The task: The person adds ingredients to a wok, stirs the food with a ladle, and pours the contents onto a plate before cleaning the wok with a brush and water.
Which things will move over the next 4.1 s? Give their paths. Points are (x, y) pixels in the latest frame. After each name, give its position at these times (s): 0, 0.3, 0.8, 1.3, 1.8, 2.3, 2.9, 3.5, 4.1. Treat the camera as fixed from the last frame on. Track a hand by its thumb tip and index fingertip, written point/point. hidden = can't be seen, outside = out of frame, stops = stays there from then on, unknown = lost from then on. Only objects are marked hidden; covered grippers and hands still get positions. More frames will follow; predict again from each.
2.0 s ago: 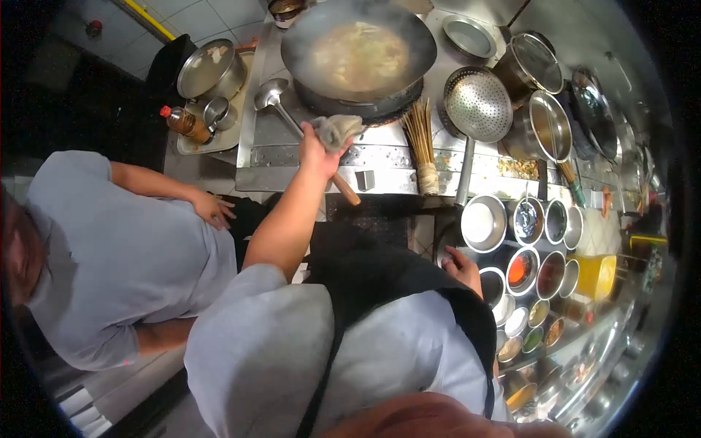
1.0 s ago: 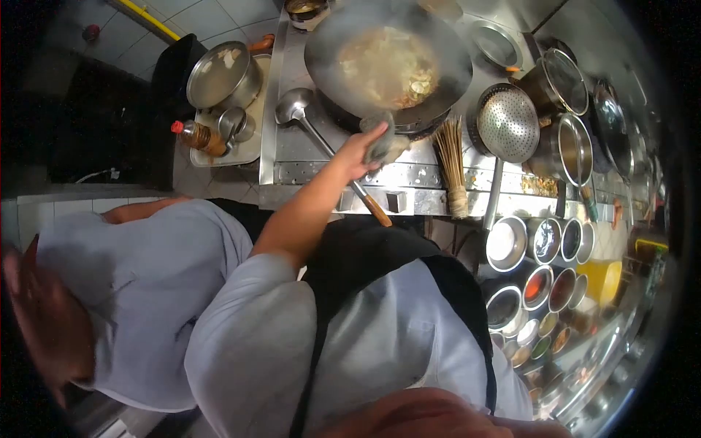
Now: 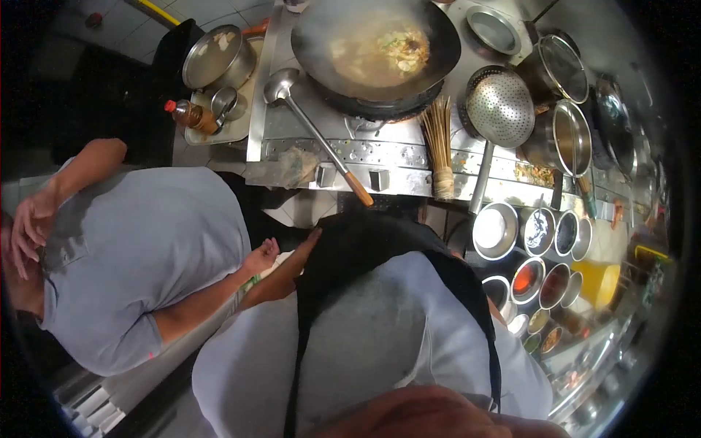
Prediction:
small yellow box: hidden hidden hidden hidden hidden hidden (327, 148) (229, 227) (229, 227)
left hand: (262, 232)/(260, 239) (239, 266)/(248, 253) (216, 263)/(201, 240) (99, 256)/(126, 261) (163, 217)/(182, 224) (225, 216)/(236, 216) (287, 142)/(303, 135) (294, 235)/(293, 230) (298, 166)/(281, 152)
right hand: (475, 274)/(479, 272) (494, 281)/(498, 280) (476, 286)/(480, 285) (455, 281)/(458, 280) (440, 270)/(445, 270) (445, 259)/(450, 259) (340, 142)/(332, 141) (427, 237)/(430, 234) (400, 200)/(401, 199)

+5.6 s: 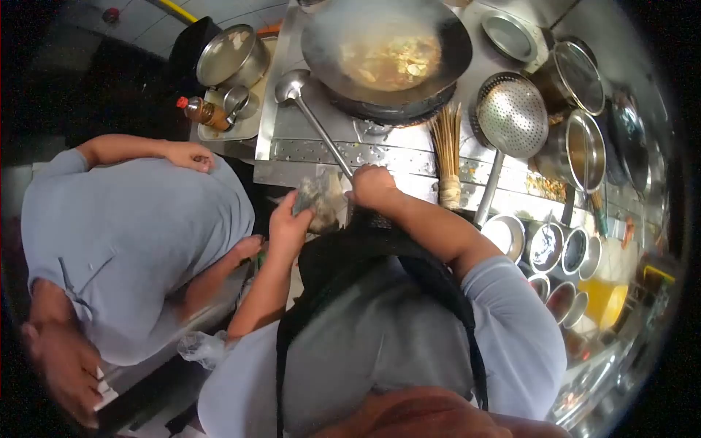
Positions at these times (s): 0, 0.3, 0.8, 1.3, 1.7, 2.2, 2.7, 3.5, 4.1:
large black wok: (387, 45) (387, 45) (387, 45) (381, 43) (380, 41) (381, 43) (379, 40) stops
long steel ladle with wooden handle: (322, 132) (322, 127) (429, 67) (418, 80) (459, 112) (433, 79) (434, 73) (439, 81) (446, 74)
gray cloth rag: (322, 199) (310, 218) (350, 136) (363, 110) (370, 104) (366, 108) (368, 104) (363, 108) (358, 121)
left hand: (312, 205)/(307, 189) (303, 222)/(302, 209) (348, 139)/(345, 124) (353, 103)/(362, 102) (367, 84)/(381, 90) (362, 92)/(372, 107) (362, 92)/(378, 95) (367, 95)/(371, 110) (359, 120)/(366, 120)
right hand: (354, 188)/(365, 177) (355, 167)/(362, 161) (440, 131)/(449, 105) (480, 140)/(462, 102) (532, 200)/(522, 158) (465, 142)/(466, 116) (469, 126)/(468, 97) (468, 146)/(468, 113) (465, 164)/(469, 137)

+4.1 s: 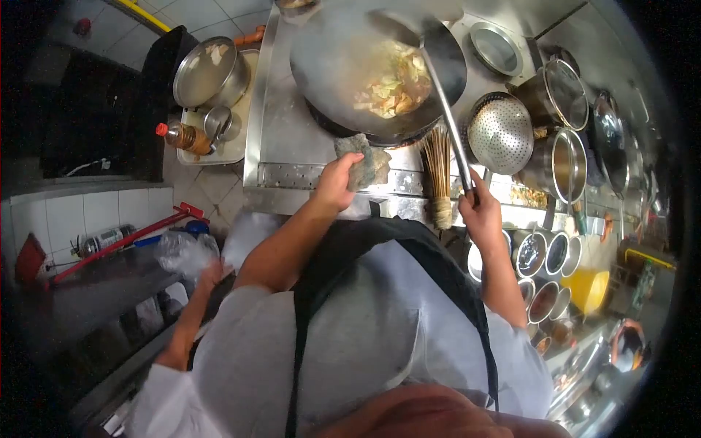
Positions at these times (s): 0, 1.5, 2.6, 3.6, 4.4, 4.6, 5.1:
large black wok: (378, 66) (376, 82) (376, 80) (378, 64) (369, 96) (372, 85) (377, 66)
long steel ladle with wooden handle: (445, 103) (447, 169) (445, 144) (464, 136) (443, 156) (450, 142) (427, 83)
gray cloth rag: (364, 161) (365, 164) (358, 155) (369, 138) (354, 189) (363, 152) (367, 140)
left hand: (362, 157)/(367, 153) (369, 146)/(378, 150) (360, 141)/(365, 144) (368, 119)/(372, 123) (360, 187)/(363, 186) (364, 137)/(368, 143) (371, 126)/(372, 128)
right hand: (464, 196)/(468, 169) (513, 252)/(501, 205) (480, 237)/(482, 203) (520, 223)/(515, 183) (480, 239)/(481, 202) (482, 239)/(486, 207) (440, 135)/(442, 110)

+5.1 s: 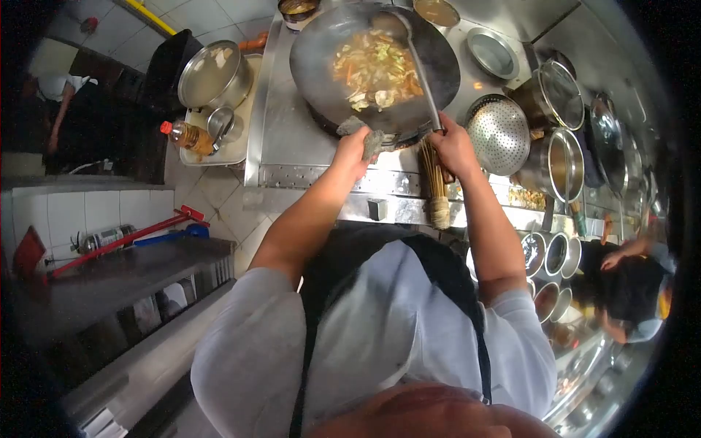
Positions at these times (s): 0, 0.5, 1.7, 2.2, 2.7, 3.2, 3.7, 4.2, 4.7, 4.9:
large black wok: (375, 68) (372, 68) (369, 91) (371, 95) (375, 68) stops
long steel ladle with wooden handle: (423, 83) (443, 89) (441, 152) (432, 141) (452, 112) (444, 136) (426, 106) (419, 113) (438, 105) (434, 107)
gray cloth rag: (366, 139) (365, 137) (360, 177) (356, 190) (363, 139) (352, 158) (336, 189) (335, 191) (339, 177) (352, 160)
left hand: (369, 126)/(371, 128) (369, 125)/(371, 128) (360, 171)/(364, 175) (354, 181)/(361, 182) (364, 125)/(365, 128) (352, 140)/(359, 148) (335, 173)/(344, 176) (335, 180)/(343, 183) (343, 175)/(346, 168) (349, 147)/(356, 142)
right hand: (436, 133)/(438, 110) (468, 145)/(468, 116) (498, 246)/(495, 206) (466, 229)/(469, 197) (461, 205)/(471, 178) (485, 217)/(484, 189) (447, 183)/(453, 152) (437, 179)/(444, 150) (447, 176)/(454, 147) (448, 171)/(453, 144)

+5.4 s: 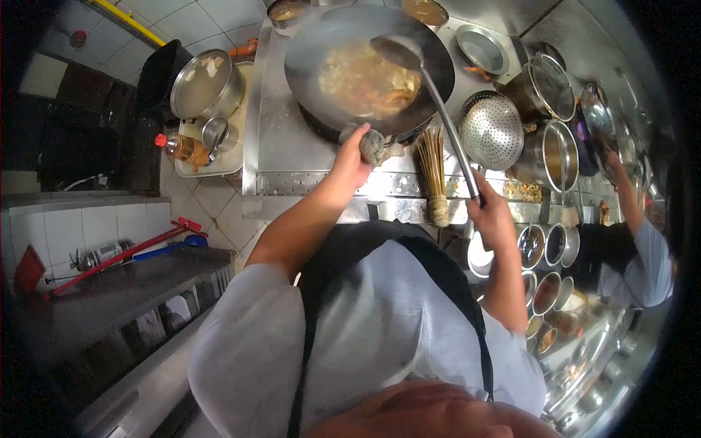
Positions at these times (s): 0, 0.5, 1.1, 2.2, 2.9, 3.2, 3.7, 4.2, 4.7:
large black wok: (369, 70) (365, 83) (366, 85) (368, 72) (370, 72) (367, 83) (360, 100) (366, 83) (365, 97)
long steel ladle with wooden handle: (446, 120) (424, 145) (419, 143) (449, 106) (415, 145) (430, 157) (431, 134) (449, 145) (421, 127)
gray cloth rag: (370, 145) (366, 157) (363, 162) (356, 145) (359, 146) (362, 161) (352, 205) (363, 154) (362, 196)
left hand: (363, 122)/(378, 125) (365, 147)/(373, 147) (364, 146)/(371, 149) (358, 125)/(362, 132) (362, 123)/(365, 128) (363, 148)/(369, 148) (355, 192)/(361, 195) (364, 139)/(371, 143) (364, 186)/(368, 185)
right hand: (472, 201)/(475, 172) (483, 212)/(469, 175) (470, 213)/(465, 176) (449, 183)/(452, 172) (458, 217)/(459, 188) (489, 223)/(476, 181) (464, 207)/(465, 173) (485, 223)/(487, 187) (458, 197)/(457, 161)

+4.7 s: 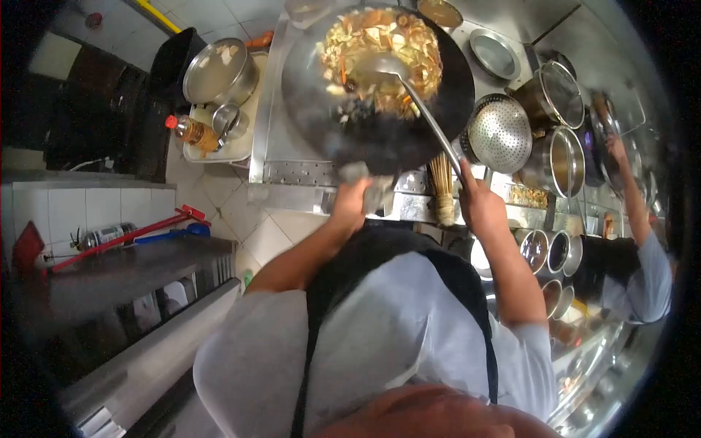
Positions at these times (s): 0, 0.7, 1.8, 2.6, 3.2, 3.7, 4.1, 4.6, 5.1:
large black wok: (378, 90) (382, 65) (381, 64) (377, 67) (374, 102) (376, 101) (382, 68) stops
long steel ladle with wooden handle: (432, 123) (471, 112) (448, 85) (453, 150) (447, 144) (436, 142) (459, 129) (469, 113) (463, 115)
gray cloth rag: (369, 187) (374, 138) (369, 139) (381, 131) (370, 208) (366, 208) (380, 139) stops
left hand: (372, 178)/(376, 177) (375, 123)/(380, 126) (337, 125)/(367, 122) (378, 135)/(384, 136) (364, 184)/(372, 185) (363, 189)/(369, 188) (379, 120)/(389, 125) (373, 119)/(378, 122) (376, 116)/(381, 120)
right hand: (465, 194)/(466, 158) (478, 179)/(489, 152) (456, 133)/(465, 121) (510, 214)/(504, 180) (492, 214)/(490, 182) (468, 213)/(472, 185) (465, 212)/(476, 192) (470, 193)/(481, 176) (468, 196)/(479, 176)

